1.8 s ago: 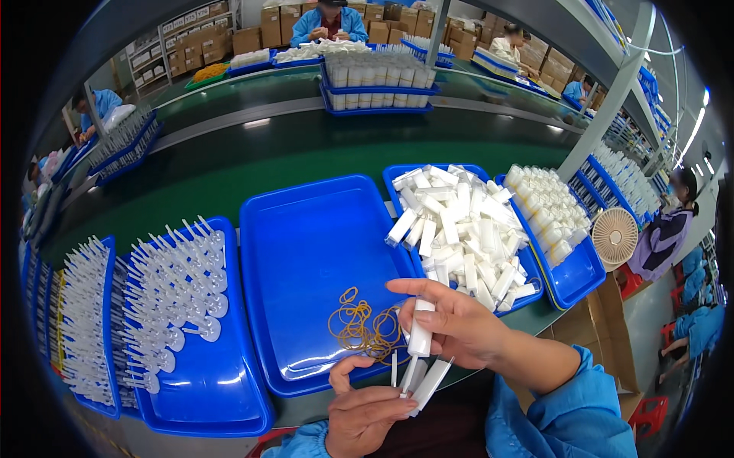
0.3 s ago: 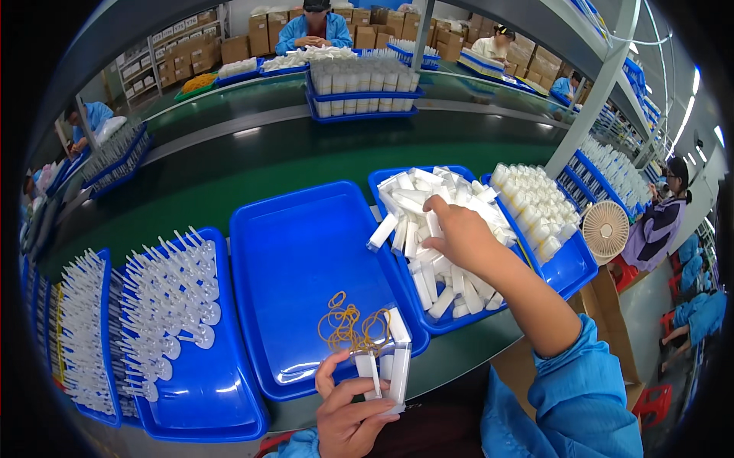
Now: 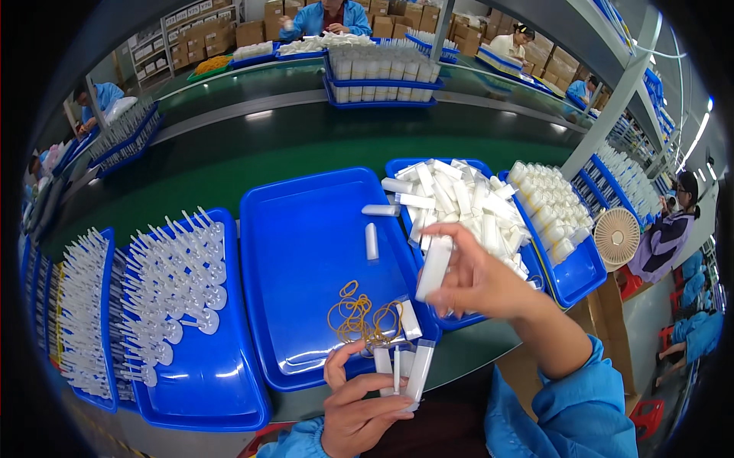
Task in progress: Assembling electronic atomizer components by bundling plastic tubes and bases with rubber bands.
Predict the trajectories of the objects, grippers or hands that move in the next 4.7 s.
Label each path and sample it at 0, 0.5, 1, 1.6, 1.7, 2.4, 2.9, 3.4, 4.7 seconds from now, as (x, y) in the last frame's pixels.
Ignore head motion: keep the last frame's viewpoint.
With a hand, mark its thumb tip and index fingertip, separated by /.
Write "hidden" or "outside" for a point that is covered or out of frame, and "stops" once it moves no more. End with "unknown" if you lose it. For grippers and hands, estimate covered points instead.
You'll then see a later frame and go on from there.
white pronged plastic base with tubes: (403, 378) (415, 386) (418, 386) (416, 394) (416, 395) (386, 411) (351, 412) (316, 392) (397, 417)
white plastic tube: (434, 268) (426, 326) (431, 335) (434, 363) (433, 370) hidden hidden hidden hidden
left hand: (411, 413)/(408, 402) (419, 418)/(416, 407) (419, 422)/(420, 411) (424, 428)/(417, 417) (423, 425)/(413, 414) (405, 450)/(413, 402) (389, 433)/(378, 412) (362, 392)/(343, 385) (411, 412)/(386, 390)
right hand: (434, 295)/(426, 240) (428, 320)/(419, 313) (421, 332)/(419, 321) (427, 358)/(426, 353) (427, 361)/(426, 354) (396, 453)/(371, 418) (379, 367)/(355, 336) (381, 325)/(378, 320) (417, 432)/(391, 407)

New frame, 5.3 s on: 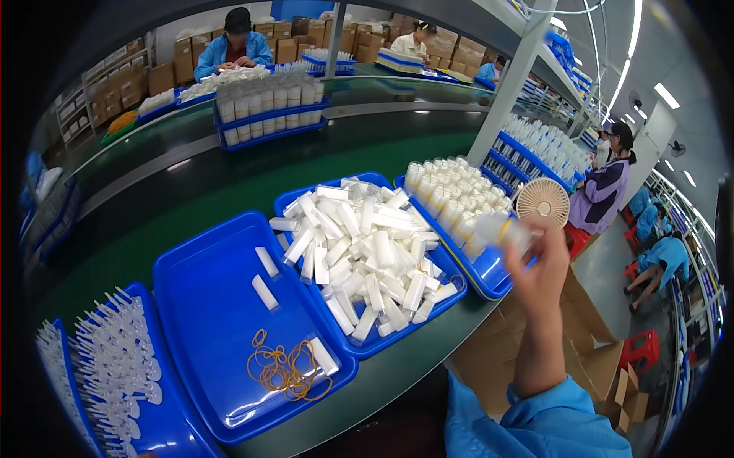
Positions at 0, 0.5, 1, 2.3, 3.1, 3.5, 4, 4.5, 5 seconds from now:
white pronged plastic base with tubes: (502, 234) (488, 228) hidden hidden hidden hidden hidden hidden hidden
white plastic tube: (265, 293) (265, 293) (265, 293) (315, 388) (305, 439) (293, 420) (307, 416) (317, 423) hidden
white pronged plastic base with tubes: hidden hidden (127, 453) (283, 437) (292, 444) (283, 432) (297, 430) (303, 426) (260, 417)
white plastic tube: hidden hidden hidden hidden hidden (287, 238) (269, 370) (291, 393) hidden
left hand: outside outside/(118, 456) outside (273, 450)/(258, 436) (286, 455)/(272, 444) (280, 451)/(264, 436) (307, 450)/(294, 443) (306, 447)/(299, 443) (280, 443)/(263, 438)
right hand: (502, 252)/(517, 231) (499, 215)/(502, 212) (282, 291)/(276, 274) (308, 396)/(293, 375) (308, 452)/(299, 427) (306, 253)/(288, 240) (249, 364)/(231, 336) (277, 390)/(283, 380) (237, 288)/(253, 275)

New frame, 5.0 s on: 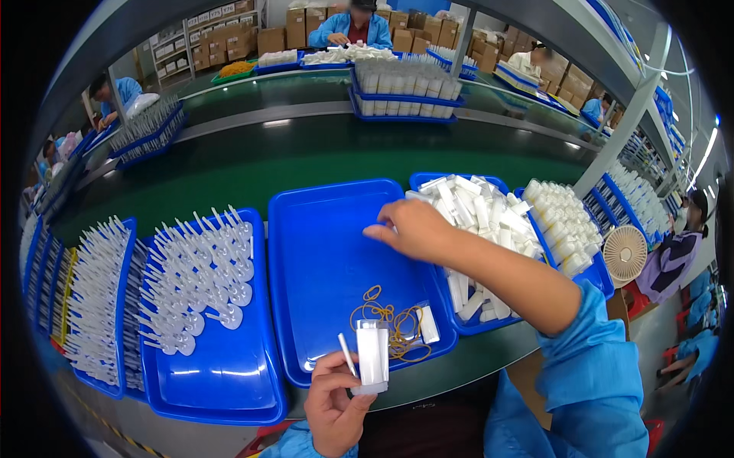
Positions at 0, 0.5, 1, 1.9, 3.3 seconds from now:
white plastic tube: (391, 227) (377, 303) (407, 334) hidden hidden
white pronged plastic base with tubes: (367, 361) (381, 366) (397, 379) (389, 367) (421, 379)
white plastic tube: (419, 198) (419, 198) (419, 198) hidden (425, 332)
left hand: (376, 390)/(361, 381) (375, 391)/(372, 385) (390, 399)/(388, 393) (392, 403)/(376, 380) (417, 412)/(416, 405)
right hand: (373, 240)/(388, 234) (389, 312)/(370, 299) (419, 342)/(402, 329) (397, 226)/(397, 203) (414, 325)/(414, 318)

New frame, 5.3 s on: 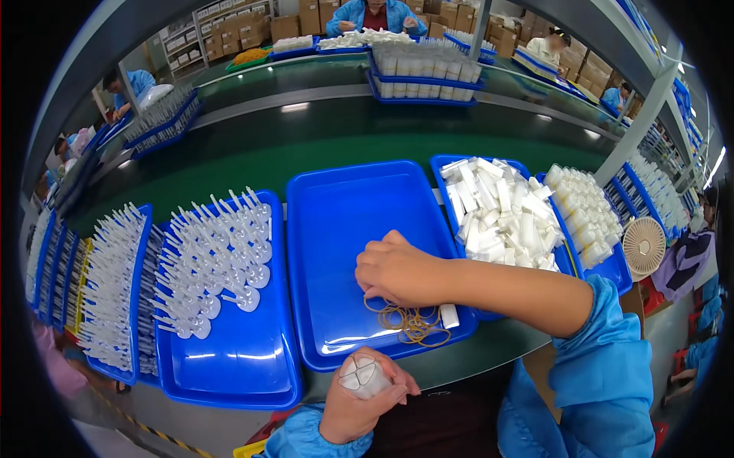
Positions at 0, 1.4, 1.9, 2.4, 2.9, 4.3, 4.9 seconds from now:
white pronged plastic base with tubes: (364, 377) (405, 416) (443, 381) (448, 370) (448, 378) (614, 244) hidden
yellow rubber band: (376, 303) (446, 399) (453, 382) (458, 367) (458, 374) hidden hidden
left hand: (405, 390)/(388, 371) (440, 400)/(335, 344) (438, 398)/(431, 338) (478, 407)/(418, 333) (475, 403)/(429, 335) (185, 332)/(179, 321) (348, 403)/(320, 382)
right hand: (373, 297)/(373, 289) (502, 388)/(468, 366) (446, 390)/(440, 362) (470, 347)/(455, 345) (469, 354)/(459, 355) (614, 235)/(617, 239) (531, 207)/(530, 193)

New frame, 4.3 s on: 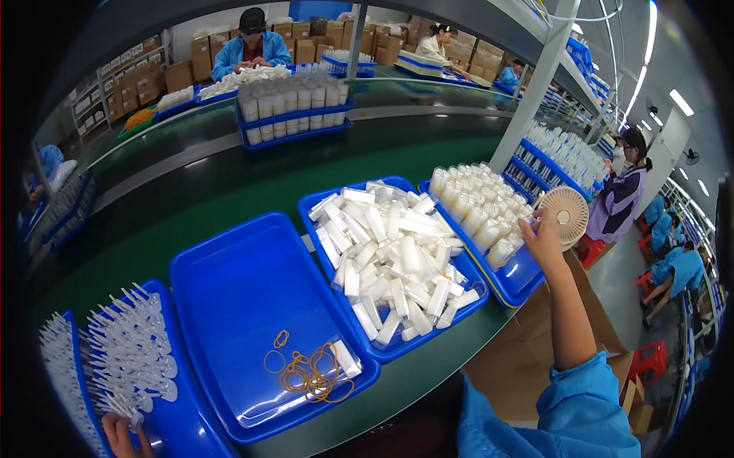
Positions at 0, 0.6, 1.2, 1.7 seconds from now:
white pronged plastic base: hidden (266, 449) (366, 422) (367, 420)
white plastic tube: hidden (405, 219) (386, 361) (386, 369)
left hand: (135, 426)/(126, 418) outside/(240, 456) (363, 441)/(367, 437) (365, 439)/(367, 435)
right hand: (524, 219)/(530, 221) (415, 225)/(410, 211) (387, 351)/(364, 330) (386, 357)/(382, 351)

